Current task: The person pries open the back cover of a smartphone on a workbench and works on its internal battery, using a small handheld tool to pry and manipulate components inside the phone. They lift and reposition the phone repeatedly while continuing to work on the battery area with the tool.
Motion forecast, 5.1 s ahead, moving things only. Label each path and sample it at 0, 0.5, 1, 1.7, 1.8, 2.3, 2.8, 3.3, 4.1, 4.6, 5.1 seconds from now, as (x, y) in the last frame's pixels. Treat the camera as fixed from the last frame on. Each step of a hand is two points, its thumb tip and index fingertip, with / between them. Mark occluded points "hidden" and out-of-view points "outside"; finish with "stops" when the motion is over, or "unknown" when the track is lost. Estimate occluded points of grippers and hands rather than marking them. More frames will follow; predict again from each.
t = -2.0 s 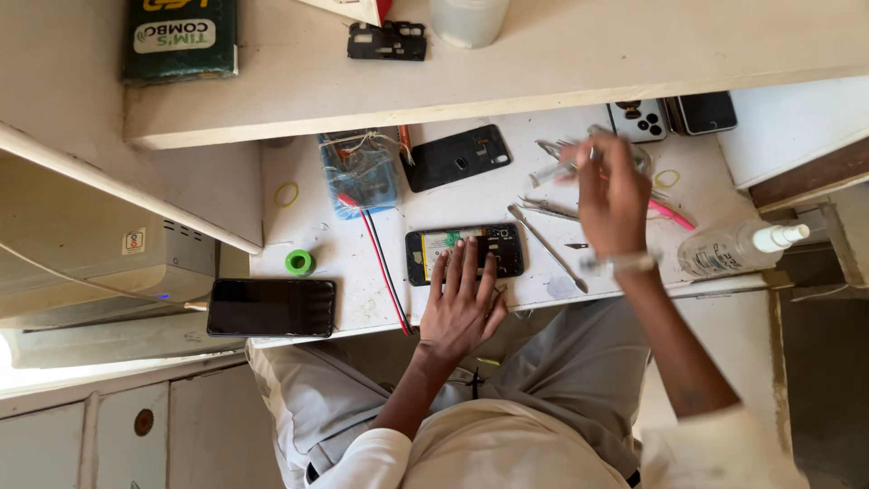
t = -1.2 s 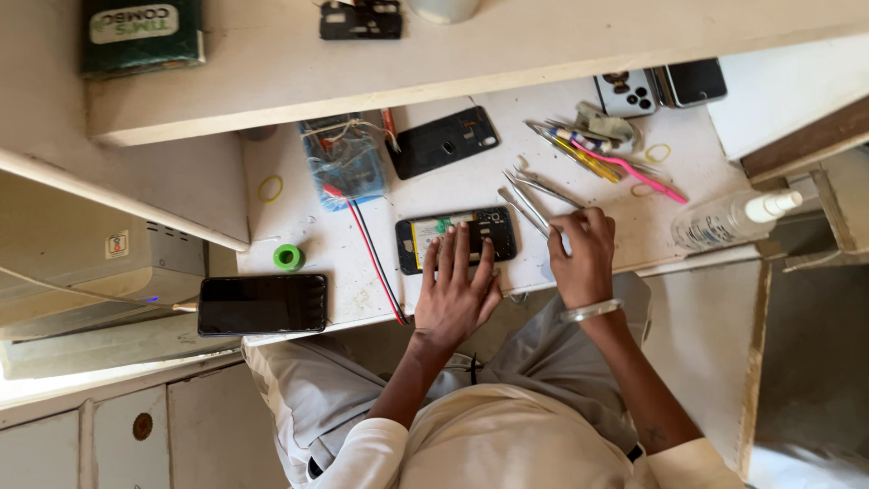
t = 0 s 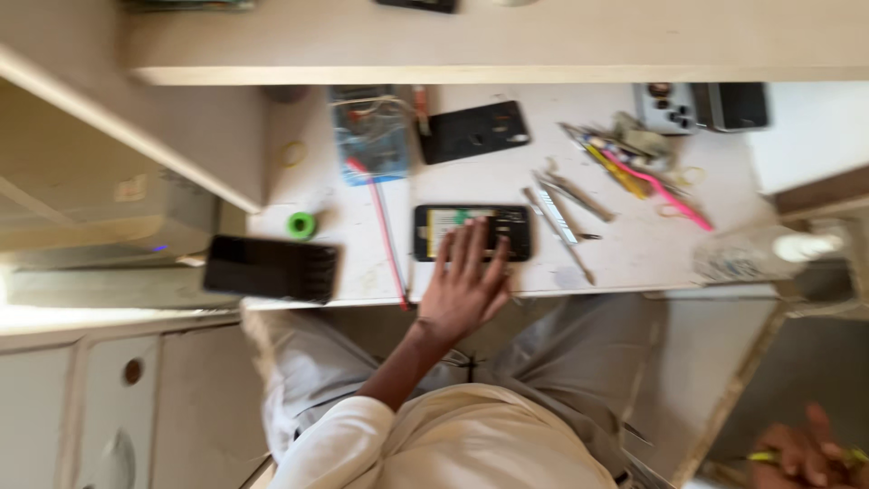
opened black smartphone with exposed battery: (472, 234) (459, 210) (455, 206) (480, 220) stops
yellow-green precision screwdriver: (801, 458) (539, 205) (532, 171) (570, 218) (573, 225) (568, 231) (561, 229) (555, 230) (545, 230) (565, 226) (582, 221)
left hand: (510, 284)/(502, 236) (494, 256)/(487, 212) (490, 255)/(483, 210) (516, 268)/(510, 224) stops
right hand: outside/(845, 394) (579, 183)/(563, 180) (552, 162)/(553, 159) (589, 208)/(588, 201) (591, 214)/(589, 207) (583, 227)/(584, 202) (571, 228)/(574, 217) (545, 250)/(543, 238) (548, 218)/(557, 219) (567, 231)/(562, 225) (581, 227)/(577, 226)

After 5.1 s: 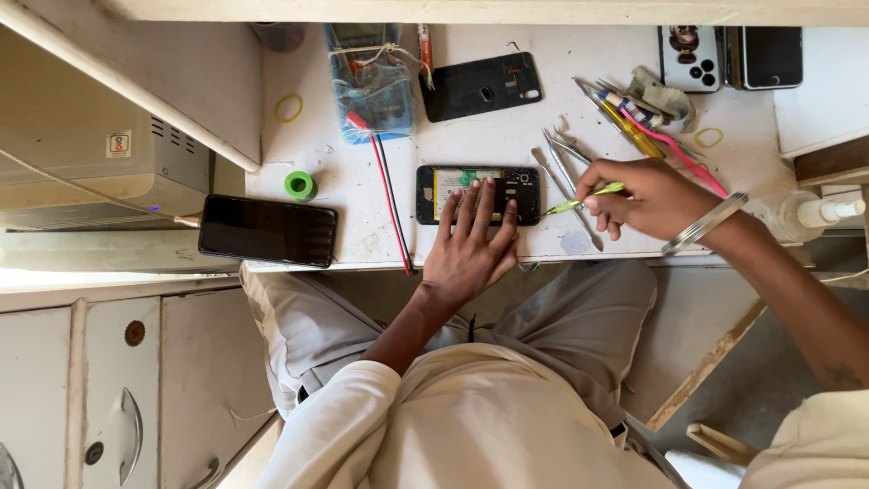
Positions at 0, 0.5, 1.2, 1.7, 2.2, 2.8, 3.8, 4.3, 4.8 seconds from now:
yellow-green precision screwdriver: (584, 198) (566, 204) (541, 213) (553, 211) (558, 205) (560, 206) (547, 213) (563, 207) (562, 213)
right hand: (582, 204)/(578, 204) (559, 213)/(556, 213) (537, 210)/(543, 201) (559, 213)/(547, 207) (570, 214)/(550, 204) (553, 214)/(553, 194) (551, 219)/(540, 205) (553, 217)/(576, 194) (557, 217)/(556, 177)

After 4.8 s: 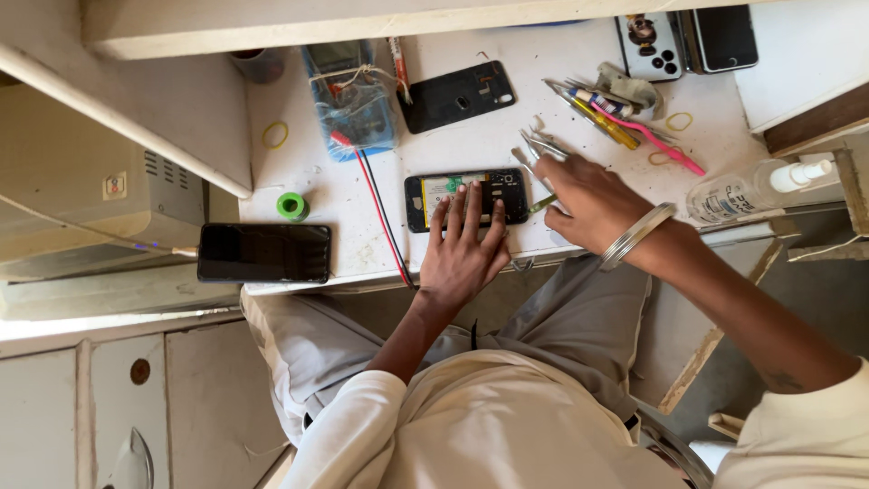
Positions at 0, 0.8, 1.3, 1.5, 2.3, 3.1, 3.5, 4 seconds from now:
yellow-green precision screwdriver: (547, 202) (546, 203) (544, 199) (545, 199) (546, 199) (531, 184) (529, 185) (521, 181)
left hand: (503, 241)/(498, 200) (503, 242)/(497, 199) (504, 242)/(482, 208) (502, 239)/(479, 221) (503, 243)/(488, 223) stops
right hand: (543, 206)/(537, 169) (550, 217)/(535, 194) (542, 201)/(545, 186) (537, 202)/(551, 199) (547, 202)/(548, 186) (536, 189)/(537, 175) (533, 189)/(535, 175) (522, 185)/(523, 178)

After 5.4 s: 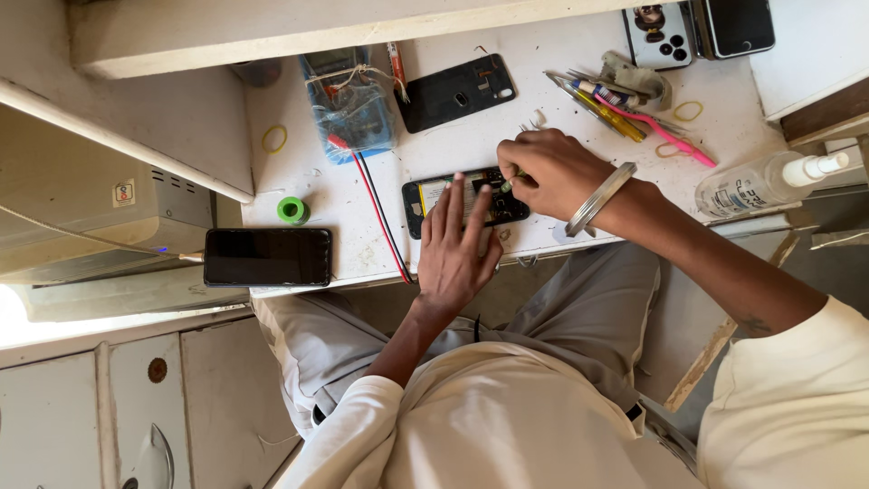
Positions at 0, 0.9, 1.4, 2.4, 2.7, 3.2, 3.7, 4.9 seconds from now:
yellow-green precision screwdriver: (515, 181) (512, 182) (513, 181) (505, 187) (499, 189) (500, 184) (509, 178) (502, 182)
right hand: (516, 182)/(517, 172) (515, 181)/(518, 172) (515, 180)/(518, 171) (521, 192)/(507, 186) (502, 187)/(521, 180) (510, 183)/(501, 180) stops

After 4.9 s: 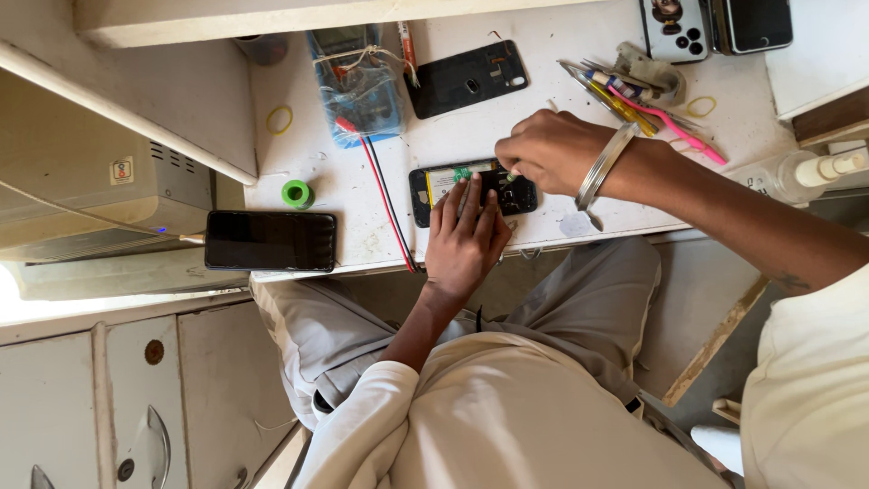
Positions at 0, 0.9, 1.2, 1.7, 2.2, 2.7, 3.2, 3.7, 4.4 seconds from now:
yellow-green precision screwdriver: (513, 173) (555, 176) (514, 179) (510, 178) (516, 172) (510, 175) (513, 172) (509, 169) (518, 172)
right hand: (521, 169)/(516, 169) (552, 176)/(548, 174) (531, 175)/(521, 177) (514, 179)/(508, 167) (517, 192)/(512, 167) (516, 175)/(496, 162) (521, 174)/(514, 168) (506, 165)/(515, 159) (503, 182)/(506, 153)

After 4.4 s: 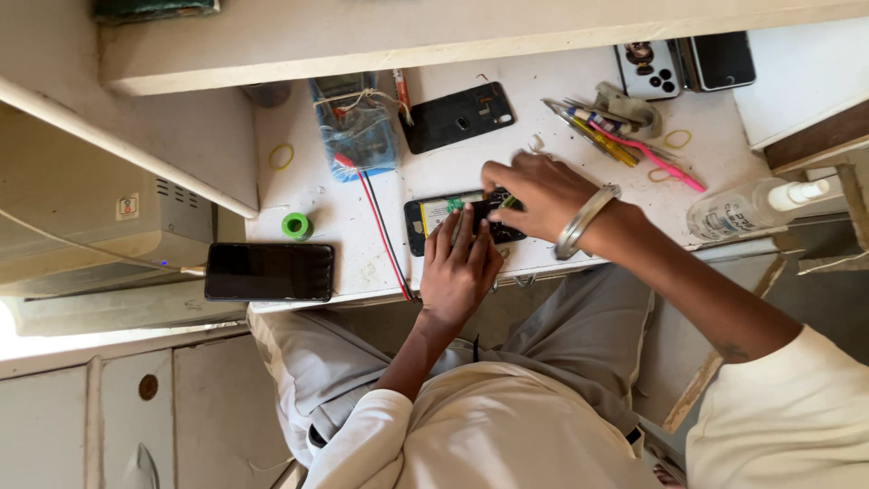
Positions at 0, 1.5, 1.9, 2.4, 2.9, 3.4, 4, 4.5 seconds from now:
opened black smartphone with exposed battery: (466, 221) (458, 168) stops
yellow-green precision screwdriver: (508, 202) (495, 146) (499, 141) (504, 134) (501, 137) (500, 138) (495, 140) (509, 134)
left hand: (490, 244)/(482, 221) (487, 186)/(483, 157) (486, 187)/(482, 156) (486, 185)/(478, 149) (486, 186)/(475, 162) stops
right hand: (494, 213)/(495, 185) (505, 147)/(493, 136) (487, 152)/(501, 131) (505, 142)/(508, 132) (501, 144)/(503, 132) (492, 135)/(497, 133) (491, 133)/(494, 130) (504, 141)/(516, 144)

